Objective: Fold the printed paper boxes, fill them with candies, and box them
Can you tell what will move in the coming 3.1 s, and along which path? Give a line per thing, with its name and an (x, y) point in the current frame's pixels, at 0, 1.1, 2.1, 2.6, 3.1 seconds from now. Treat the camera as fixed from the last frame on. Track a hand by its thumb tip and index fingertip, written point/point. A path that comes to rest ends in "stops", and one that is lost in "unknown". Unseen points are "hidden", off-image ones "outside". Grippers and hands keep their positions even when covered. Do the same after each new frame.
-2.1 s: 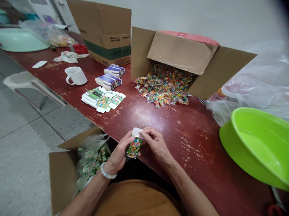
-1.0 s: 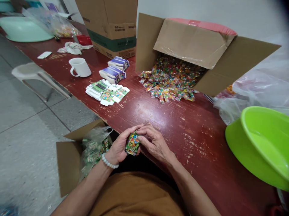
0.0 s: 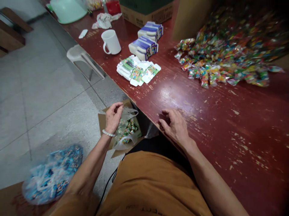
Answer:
green printed candy box: (137, 74) (139, 69) (162, 118) (158, 132) (161, 142)
left hand: (123, 108)/(124, 105) (149, 75)/(145, 70) (169, 128)/(175, 118) (169, 135)/(169, 143) (178, 159)/(168, 150)
right hand: (162, 120)/(161, 114) (162, 118)/(159, 118) (164, 117)/(164, 101) (165, 128)/(166, 130) (164, 139)/(162, 131)

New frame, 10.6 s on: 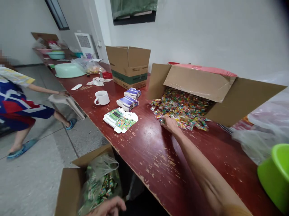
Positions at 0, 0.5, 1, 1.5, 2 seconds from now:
green printed candy box: (135, 185) (128, 181) (140, 177) (133, 190) (132, 197)
small clear candy packet: (162, 121) (157, 128) (146, 165) hidden hidden
right hand: (162, 124)/(161, 120) (158, 130)/(160, 132) (149, 167)/(145, 172) (140, 173)/(140, 161) (136, 189)/(137, 181)

